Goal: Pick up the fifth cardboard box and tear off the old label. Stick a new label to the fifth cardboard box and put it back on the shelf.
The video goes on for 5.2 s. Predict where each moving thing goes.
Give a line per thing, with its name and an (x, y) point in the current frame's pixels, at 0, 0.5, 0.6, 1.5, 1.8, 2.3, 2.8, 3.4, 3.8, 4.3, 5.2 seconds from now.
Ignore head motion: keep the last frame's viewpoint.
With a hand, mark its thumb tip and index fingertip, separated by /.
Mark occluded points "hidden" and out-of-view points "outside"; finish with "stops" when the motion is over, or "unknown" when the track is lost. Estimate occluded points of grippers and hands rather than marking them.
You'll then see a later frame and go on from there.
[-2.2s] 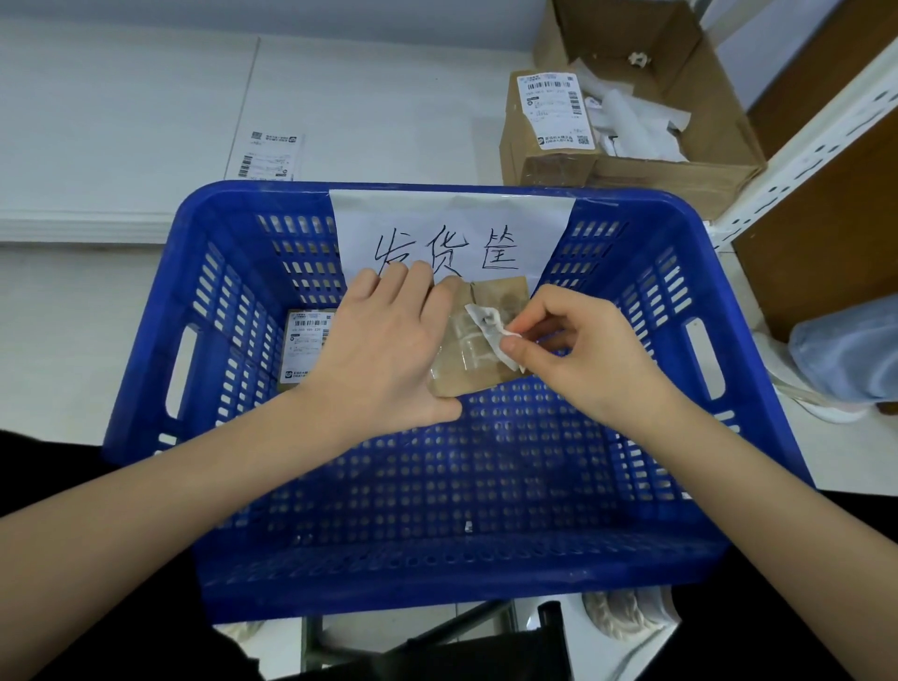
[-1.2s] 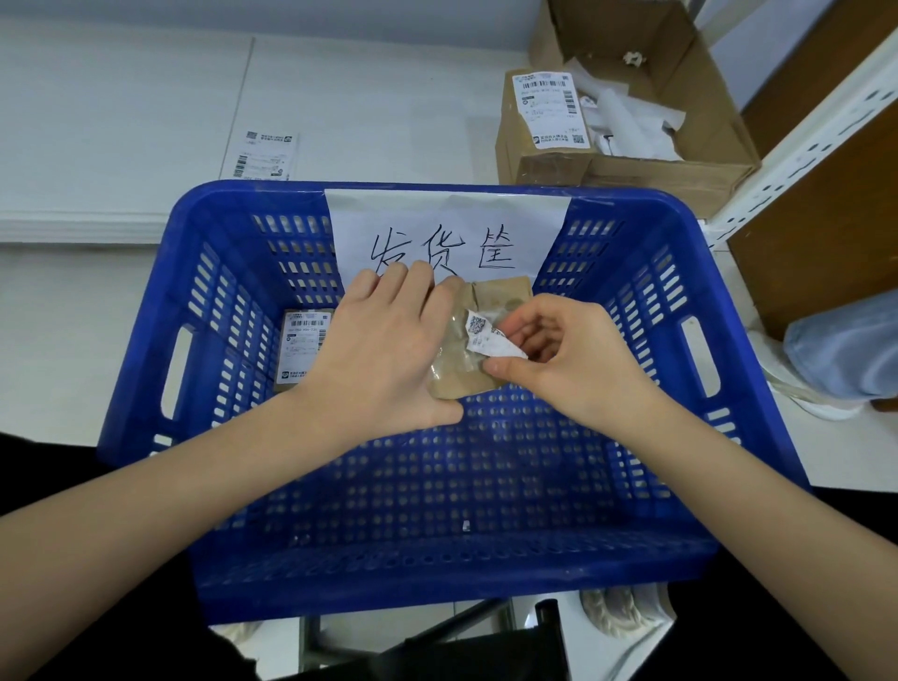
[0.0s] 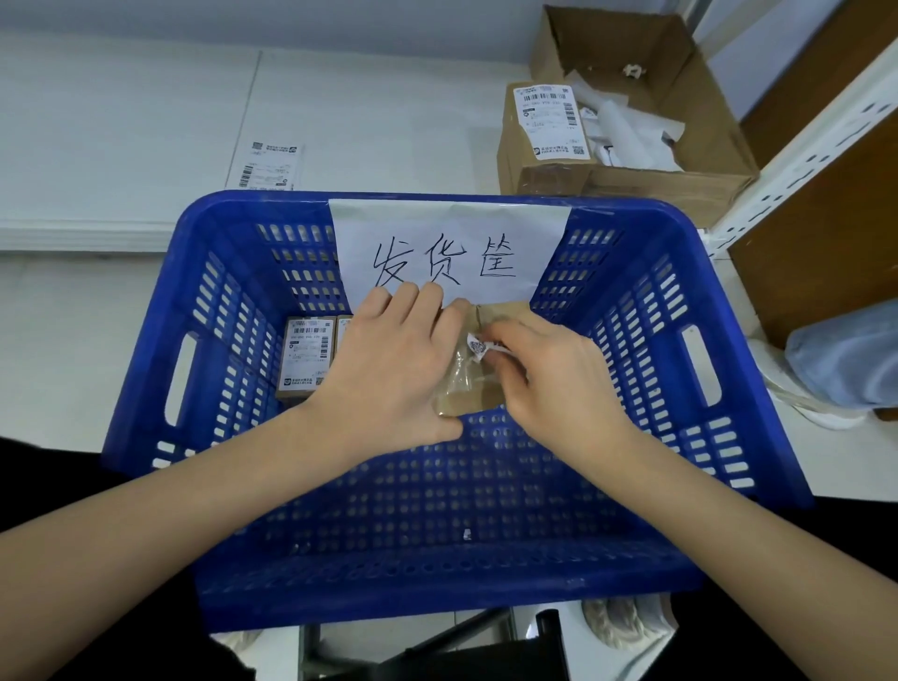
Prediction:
small taped cardboard box: (457, 362) (461, 345) (464, 343) (574, 138) (589, 55) (595, 30) (577, 31) (537, 73) (435, 75) (342, 91) (336, 141)
crumpled white label scrap: (484, 348) (513, 328) (520, 323) (667, 151) (688, 89) (642, 139) hidden hidden hidden hidden hidden
left hand: (442, 426)/(430, 322) (460, 411)/(433, 311) (470, 401)/(436, 307) (563, 197)/(549, 85) (595, 113)/(563, 4) (600, 76)/outside (588, 79)/outside (538, 128)/outside (418, 138)/(392, 16) (282, 144)/(223, 57) (270, 192)/(234, 174)
right hand: (489, 350)/(481, 344) (508, 320)/(495, 311) (513, 315)/(506, 299) (678, 124)/(673, 126) (689, 80)/(694, 76) (645, 136)/(645, 139) (671, 49)/outside (540, 127)/outside (462, 136)/outside (368, 144)/(352, 53) (318, 164)/(351, 112)

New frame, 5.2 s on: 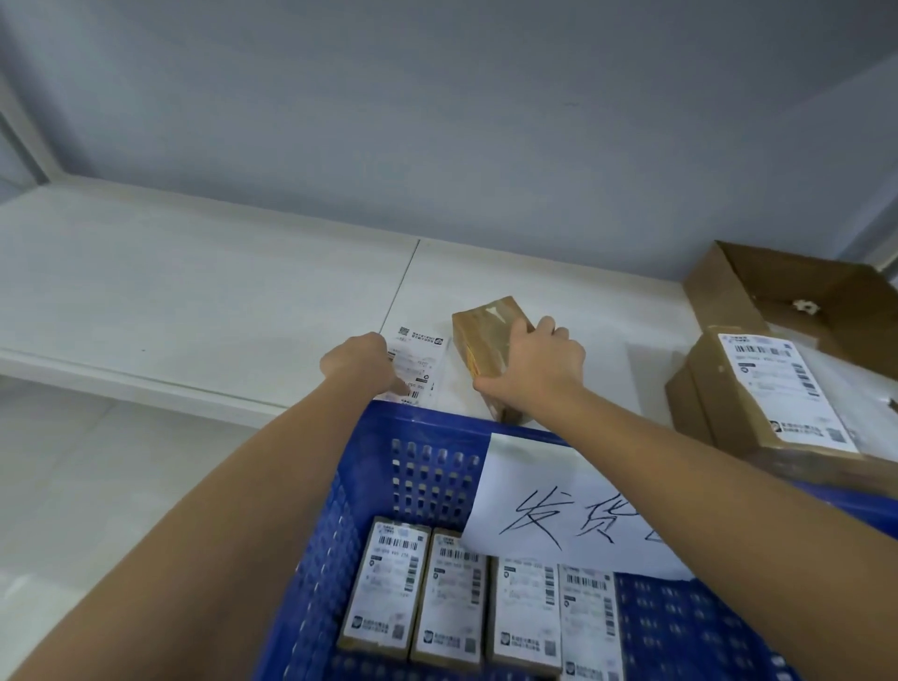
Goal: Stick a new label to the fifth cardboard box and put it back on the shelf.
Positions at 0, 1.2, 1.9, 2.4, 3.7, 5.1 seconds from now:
small taped cardboard box: (498, 351) (759, 476) outside outside outside outside
white printed shipping label: (411, 368) (539, 335) outside outside outside outside
left hand: (408, 386)/(376, 363) (470, 347)/(478, 367) outside outside outside outside
right hand: (474, 374)/(519, 323) (715, 537)/(834, 422) outside outside outside outside

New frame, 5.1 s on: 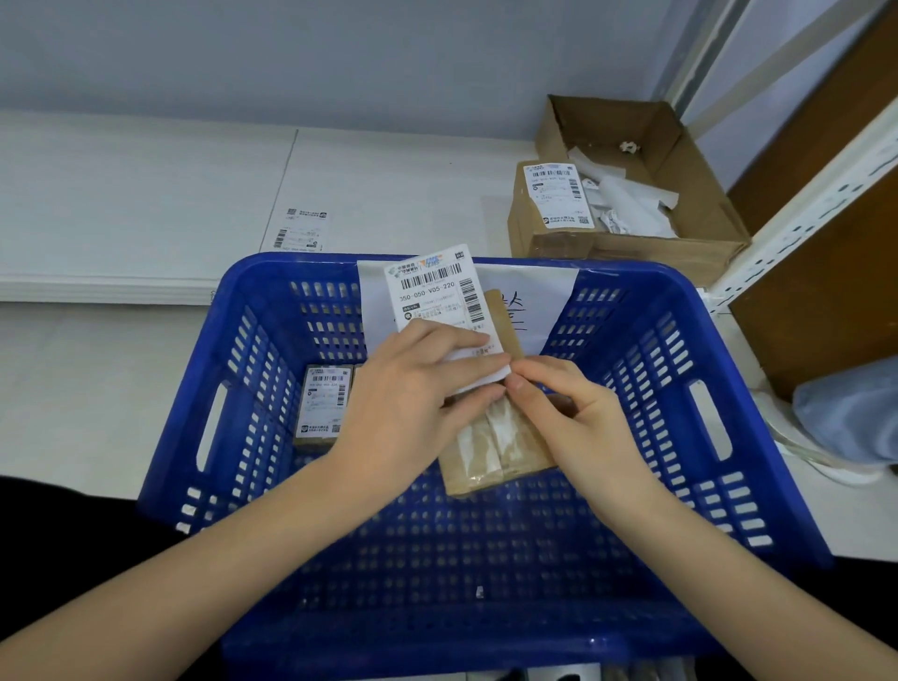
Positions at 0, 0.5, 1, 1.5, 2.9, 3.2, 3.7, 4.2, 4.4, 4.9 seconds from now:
small taped cardboard box: (484, 400) (484, 404) (491, 404) (490, 406) (488, 415) (489, 416) (486, 417) (495, 414) stops
white printed shipping label: (448, 320) (447, 322) (449, 320) (447, 323) (443, 332) (444, 336) (437, 337) (454, 337) (460, 330) (457, 329)
left hand: (500, 381)/(504, 354) (497, 378)/(503, 354) (499, 377)/(503, 355) (499, 380)/(504, 356) (499, 384)/(502, 369) (499, 384)/(502, 370) (498, 376)/(499, 374) (490, 372)/(491, 372) (494, 382)/(495, 376) (485, 378)/(503, 371)

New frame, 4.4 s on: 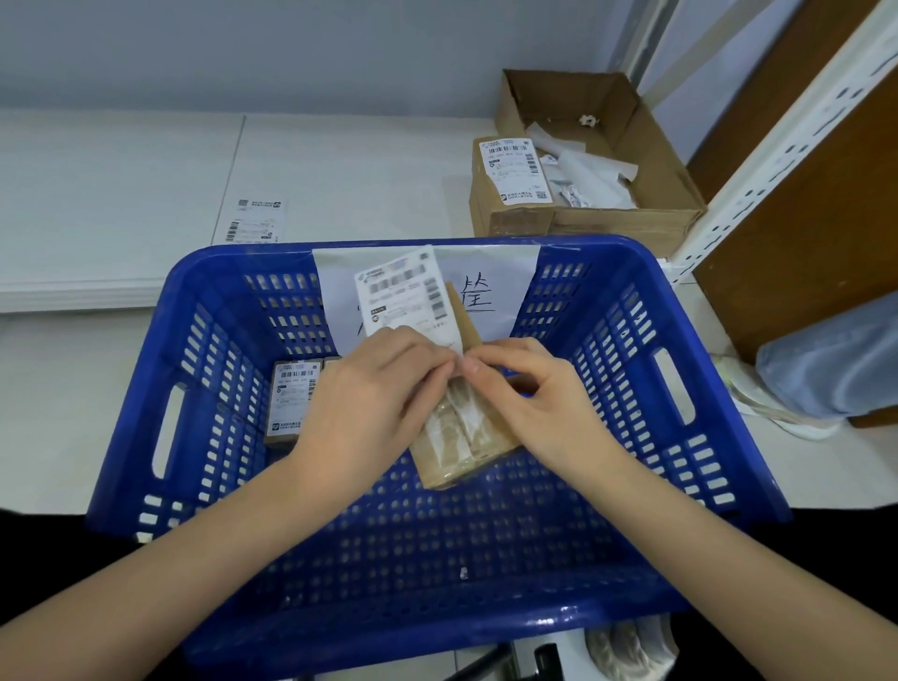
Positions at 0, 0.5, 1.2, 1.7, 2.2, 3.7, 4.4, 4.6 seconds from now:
small taped cardboard box: (456, 392) (453, 393) (456, 392) (454, 406) (456, 419) (498, 437) (534, 366) (538, 360)
white printed shipping label: (410, 312) (408, 311) (439, 309) (439, 325) (432, 337) (424, 358) (408, 327) (398, 317)
translucent label backing paper: hidden hidden hidden (458, 383) (449, 401) (468, 381) (505, 339) (510, 331)
left hand: (448, 362)/(451, 356) (437, 359)/(457, 351) (441, 358)/(437, 325) (438, 368)/(462, 321) (459, 367)/(440, 378) (421, 355)/(407, 359) (382, 321)/(365, 330) (369, 309)/(355, 318)
right hand: (455, 366)/(450, 360) (454, 372)/(448, 362) (466, 361)/(459, 349) (463, 363)/(457, 353) (452, 376)/(448, 366) (482, 368)/(478, 361) (541, 326)/(536, 323) (554, 321)/(548, 312)

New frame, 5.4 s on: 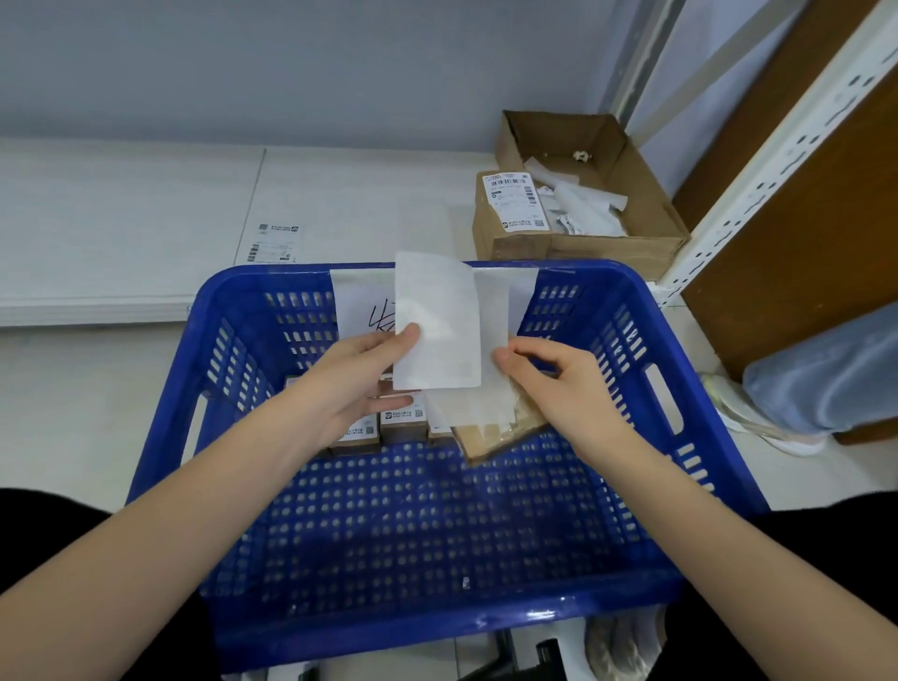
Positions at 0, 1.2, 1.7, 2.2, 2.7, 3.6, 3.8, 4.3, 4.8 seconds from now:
small taped cardboard box: (491, 414) (434, 382) (443, 365) (526, 261) (556, 201) (563, 218) (560, 232) (518, 308) (456, 410)
white printed shipping label: (436, 322) (429, 305) (441, 298) (517, 205) (552, 148) (557, 168) (552, 182) (501, 251) (428, 342)
translucent label backing paper: (485, 365) (488, 361) (499, 348) (603, 240) (591, 203) (597, 203) stops
left hand: (418, 328)/(423, 341) (404, 309)/(398, 289) (419, 295)/(408, 271) (504, 201)/(485, 185) (544, 139)/(518, 125) (547, 160)/(525, 145) (542, 174)/(523, 159) (486, 243)/(478, 227) (406, 340)/(406, 315)
right hand: (499, 350)/(491, 344) (499, 359)/(507, 299) (510, 351)/(514, 314) (618, 234)/(623, 214) (608, 187)/(619, 175) (599, 206)/(592, 231) (618, 194)/(594, 204) (547, 277)/(541, 268) (485, 377)/(494, 365)

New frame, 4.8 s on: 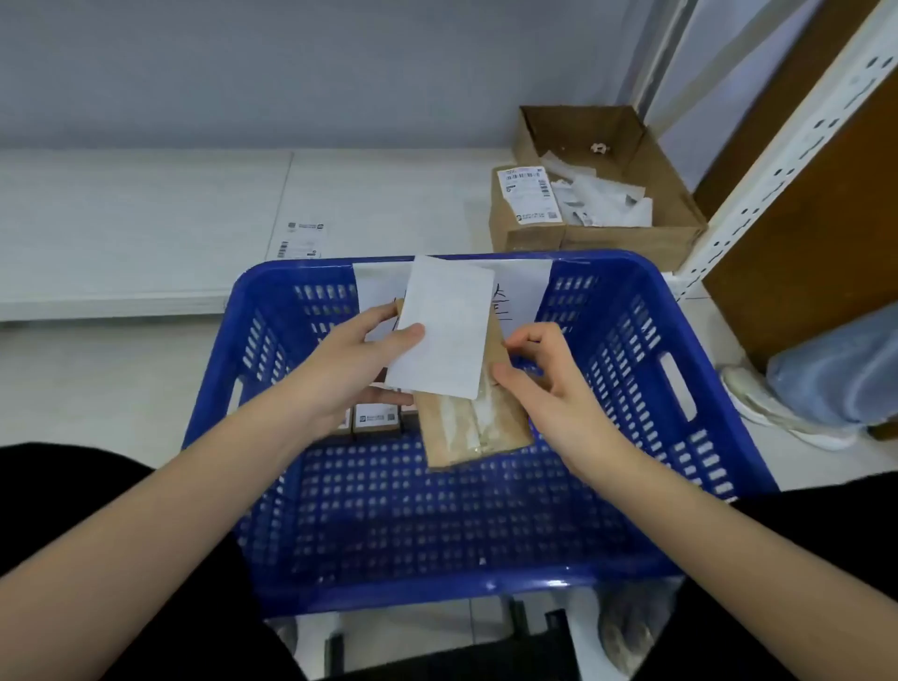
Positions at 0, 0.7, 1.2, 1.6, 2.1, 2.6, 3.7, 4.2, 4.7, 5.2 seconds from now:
small taped cardboard box: (466, 389) (479, 369) (483, 370) (472, 365) (480, 361) (473, 359) (474, 336) (472, 328) (469, 315) (475, 324)
white printed shipping label: (441, 327) (420, 333) (423, 314) (445, 322) (466, 327) (450, 350) (449, 353) (448, 361) (440, 389) (442, 408)
left hand: (420, 325)/(421, 303) (418, 322)/(406, 334) (418, 330)/(408, 343) (431, 333)/(432, 362) (438, 347)/(425, 345) (426, 317)/(413, 323) (424, 340)/(417, 341) (426, 348)/(417, 348) (423, 369)/(416, 368) (427, 389)/(422, 394)
right hand: (493, 358)/(500, 347) (505, 353)/(472, 367) (492, 357)/(479, 367) (465, 342)/(463, 342) (478, 334)/(474, 328) (470, 351)/(466, 345) (485, 357)/(468, 344) (487, 363)/(467, 351) (496, 370)/(474, 367) (508, 371)/(512, 373)

